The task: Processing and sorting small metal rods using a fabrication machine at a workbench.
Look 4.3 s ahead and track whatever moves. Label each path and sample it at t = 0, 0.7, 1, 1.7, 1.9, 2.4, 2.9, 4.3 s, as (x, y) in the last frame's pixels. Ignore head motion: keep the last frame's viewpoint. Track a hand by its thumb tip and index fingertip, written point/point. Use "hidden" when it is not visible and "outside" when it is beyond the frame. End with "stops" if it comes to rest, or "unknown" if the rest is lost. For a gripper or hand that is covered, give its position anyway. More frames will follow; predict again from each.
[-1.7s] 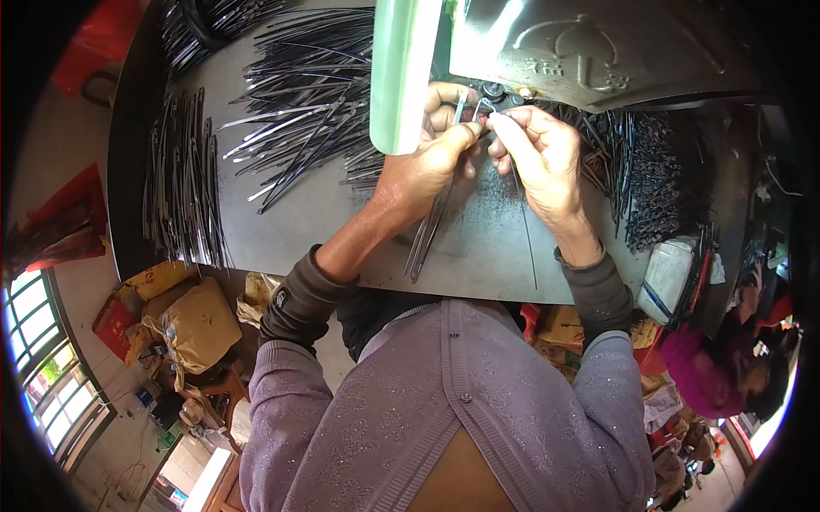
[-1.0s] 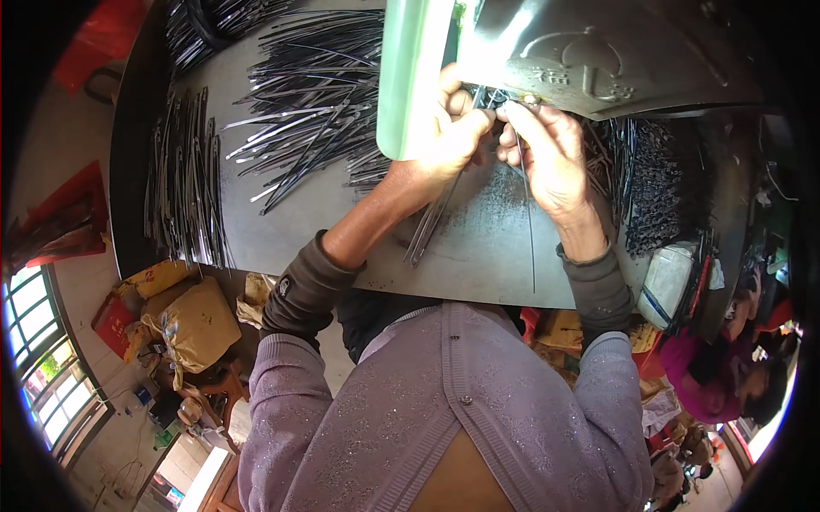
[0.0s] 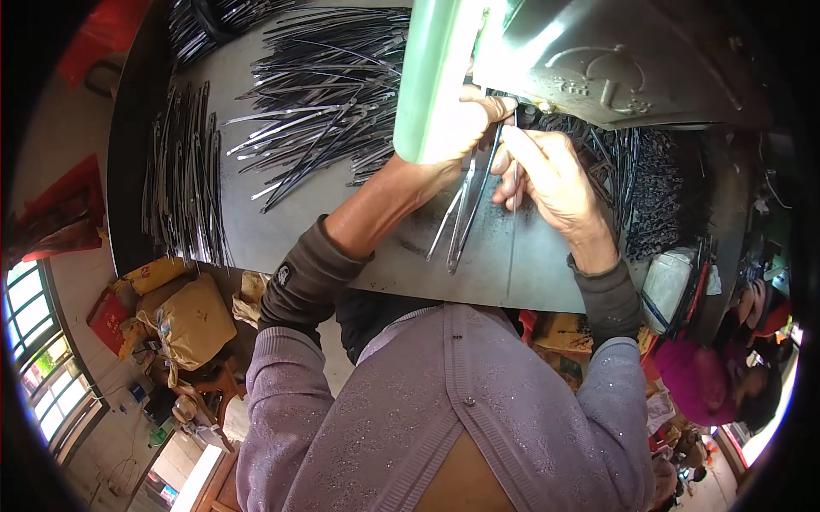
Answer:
hinged black metal umbrella rib: (474, 198) (457, 200) (227, 155) hidden hidden hidden hidden hidden
thin black wire rod: (515, 205) (480, 215) hidden hidden hidden hidden hidden hidden
short metal link: hidden hidden (528, 177) (526, 179) (525, 180) (529, 180) (526, 178) (510, 152)
slim black metal strut: hidden hidden (405, 192) (415, 199) (412, 203) (477, 145) (481, 149) (465, 139)
left hand: (515, 110)/(514, 107) (517, 103)/(506, 90) (239, 133)/(222, 109) (410, 202)/(411, 191) (412, 207)/(414, 194) (482, 147)/(488, 133) (490, 157)/(505, 137) (481, 137)/(489, 120)
right hand: (509, 135)/(499, 168) (471, 206)/(457, 237) (539, 193)/(550, 184) (543, 191)/(552, 187) (539, 193)/(550, 190) (543, 192)/(543, 182) (525, 192)/(528, 174) (506, 160)/(502, 158)

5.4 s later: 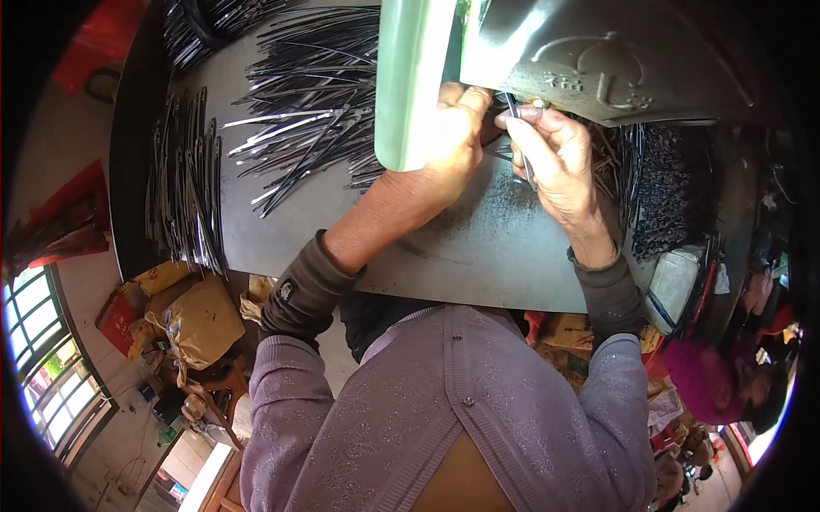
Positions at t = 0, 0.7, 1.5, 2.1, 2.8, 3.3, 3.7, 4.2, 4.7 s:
short metal link: (521, 141) (504, 209) (512, 156) (505, 147) (517, 136) (521, 137) (502, 153) (507, 139) (512, 135)
slim black metal strut: (474, 113) (483, 193) (531, 157) (521, 148) (528, 136) (532, 137) (527, 153) (531, 144) (531, 144)
long black metal umbrella rib: hidden hidden (433, 194) (432, 191) (436, 177) (434, 173) (462, 204) (481, 188) (490, 190)
left hand: (472, 109)/(484, 95) (347, 114)/(338, 101) (486, 140)/(488, 130) (484, 125)/(490, 119) (491, 103)/(495, 97) (489, 107)/(491, 100) (493, 112)/(500, 114) (497, 97)/(494, 96) (497, 94)/(488, 104)
right hand: (512, 125)/(504, 125) (497, 176)/(482, 179) (513, 167)/(516, 174) (505, 154)/(508, 162) (512, 125)/(512, 127) (522, 121)/(512, 128) (502, 158)/(495, 162) (506, 147)/(497, 150) (509, 139)/(503, 147)

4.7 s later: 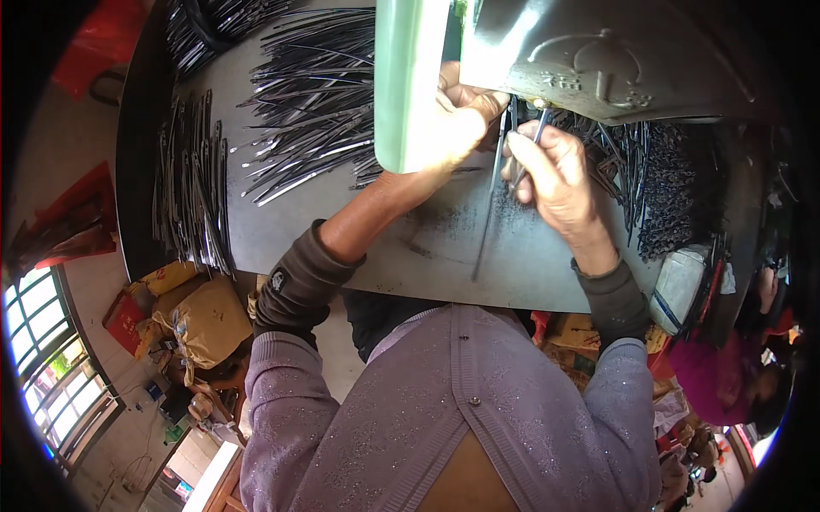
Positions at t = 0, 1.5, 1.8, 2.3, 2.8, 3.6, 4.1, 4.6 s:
long black metal umbrella rib: (493, 189) (499, 92) (493, 90) (526, 104) (528, 242) (446, 198) (453, 198) (453, 205)
thin black wire rod: hidden hidden hidden hidden hidden (571, 198) (551, 218) (545, 216)
left hand: (499, 93)/(491, 103) (446, 97)/(459, 106) (427, 92)/(439, 95) (411, 77)/(428, 81) (495, 177)/(500, 186) (461, 134)/(459, 140) (494, 140)/(494, 129) (493, 134)/(494, 107)
right hand: (512, 138)/(507, 146) (604, 107)/(565, 94) (584, 106)/(557, 109) (578, 136)/(549, 132) (688, 188)/(687, 177) (541, 164)/(530, 142) (521, 131)/(518, 136) (516, 123)/(509, 129)

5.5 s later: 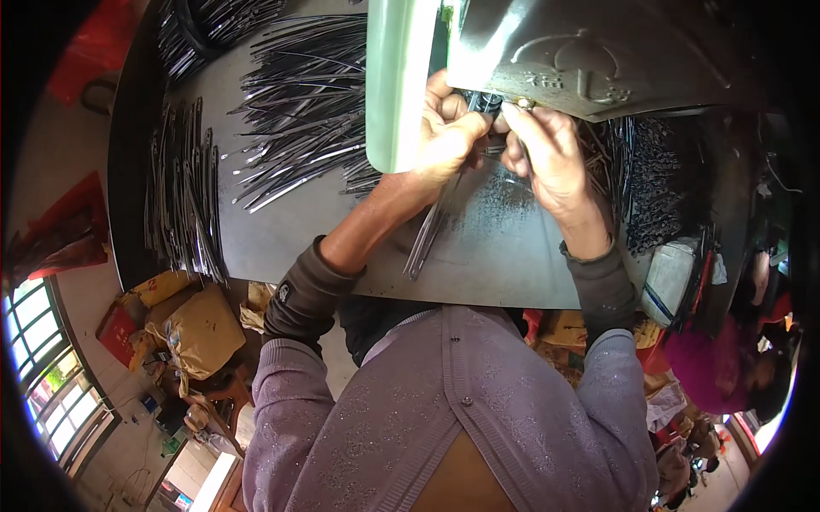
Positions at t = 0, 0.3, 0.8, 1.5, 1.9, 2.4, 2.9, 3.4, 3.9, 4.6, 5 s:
long black metal umbrella rib: (441, 198) (455, 199) (469, 198) (468, 195) (456, 201) (230, 197) hidden hidden hidden hidden hidden
thin black wire rod: (548, 186) (500, 211) (520, 210) (521, 201) (506, 208) hidden hidden hidden hidden hidden hidden
short metal link: hidden hidden hidden hidden hidden (524, 171) (513, 168) (500, 166) (504, 161) (516, 140) (504, 154)
slim black metal strut: hidden hidden hidden hidden hidden (425, 173) (430, 177) (455, 134) (456, 134) (460, 119) (474, 146)
left hand: (488, 119)/(483, 90) (488, 120)/(481, 99) (494, 120)/(470, 92) (496, 101)/(490, 107) (503, 98)/(498, 98) (262, 167)/(245, 139) (422, 187)/(421, 176) (464, 134)/(467, 119) (463, 134)/(473, 121) (458, 120)/(478, 102) (420, 143)/(425, 110)
right hand: (512, 111)/(502, 126) (494, 143)/(484, 171) (505, 142)/(498, 176) (501, 127)/(500, 164) (573, 197)/(569, 191) (550, 188)/(551, 179) (530, 186)/(530, 172) (493, 152)/(490, 149) (494, 141)/(491, 139) (505, 115)/(493, 114) (492, 117)/(474, 126)

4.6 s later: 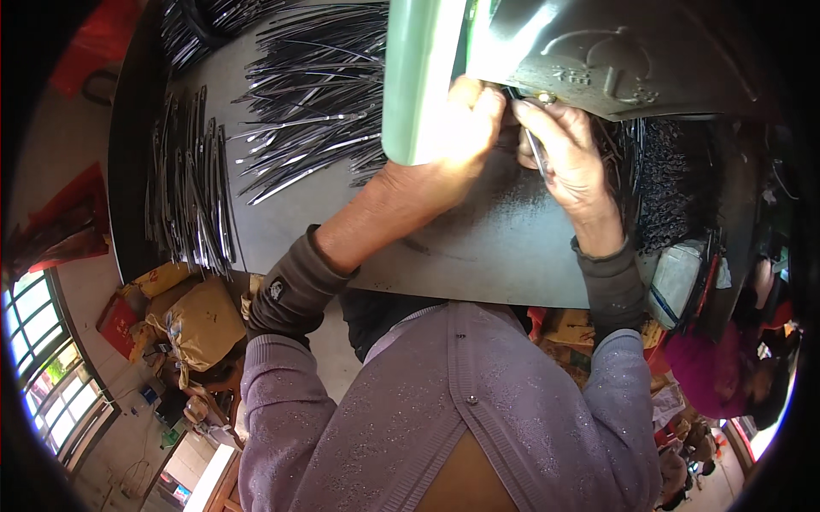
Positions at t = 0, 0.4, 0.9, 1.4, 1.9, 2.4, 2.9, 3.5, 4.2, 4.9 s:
short metal link: (530, 136) (519, 150) (518, 243) (509, 145) (507, 138) (520, 137) (525, 136) (519, 135) (520, 142) hidden
slim black metal strut: (474, 113) (488, 140) (518, 238) (529, 144) (524, 141) (531, 137) (535, 139) (536, 139) (542, 147) (503, 162)
long black metal umbrella rib: hidden hidden (370, 173) (420, 198) (436, 186) (444, 171) (444, 172) (492, 180) (528, 203) (468, 146)
left hand: (472, 114)/(493, 96) (433, 135)/(440, 102) (467, 137)/(469, 132) (471, 123)/(477, 114) (486, 109)/(491, 106) (495, 98)/(499, 96) (496, 98)/(499, 105) (504, 93)/(495, 91) (513, 88)/(500, 106) (444, 154)/(445, 177)
right hand: (521, 110)/(507, 109) (508, 112)/(489, 120) (533, 240)/(535, 238) (512, 156)/(514, 161) (506, 142)/(509, 151) (517, 124)/(515, 128) (525, 112)/(512, 123) (516, 135)/(506, 148) (529, 132)/(520, 143) (523, 146)/(492, 136)

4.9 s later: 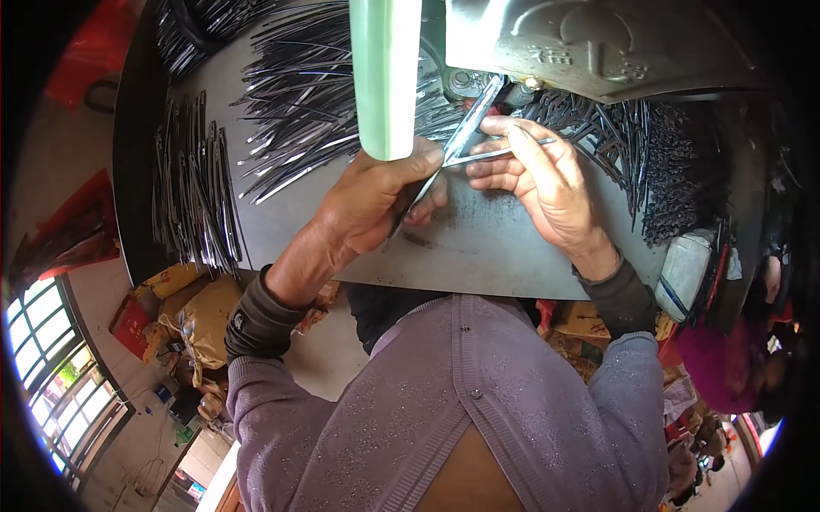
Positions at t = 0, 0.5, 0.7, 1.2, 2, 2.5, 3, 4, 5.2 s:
slim black metal strut: (500, 152) (481, 132) hidden hidden hidden hidden hidden hidden hidden
long black metal umbrella rib: (461, 137) (452, 130) (484, 107) (485, 78) (487, 76) (493, 77) (517, 168) (458, 189) (456, 173)
left hand: (437, 147)/(440, 170) (421, 154)/(423, 175) (396, 111)/(416, 114) (417, 79)/(431, 82) (423, 79)/(439, 81) (436, 73)/(446, 79) (460, 115)/(470, 115) (484, 123)/(475, 105) (494, 111)/(491, 79)
right hand: (518, 135)/(487, 126) (503, 108)/(460, 100) (583, 105)/(545, 96) (578, 92)/(543, 88) (580, 91)/(547, 89) (585, 92)/(554, 87) (699, 172)/(698, 154) (507, 116)/(501, 117) (517, 104)/(508, 102)

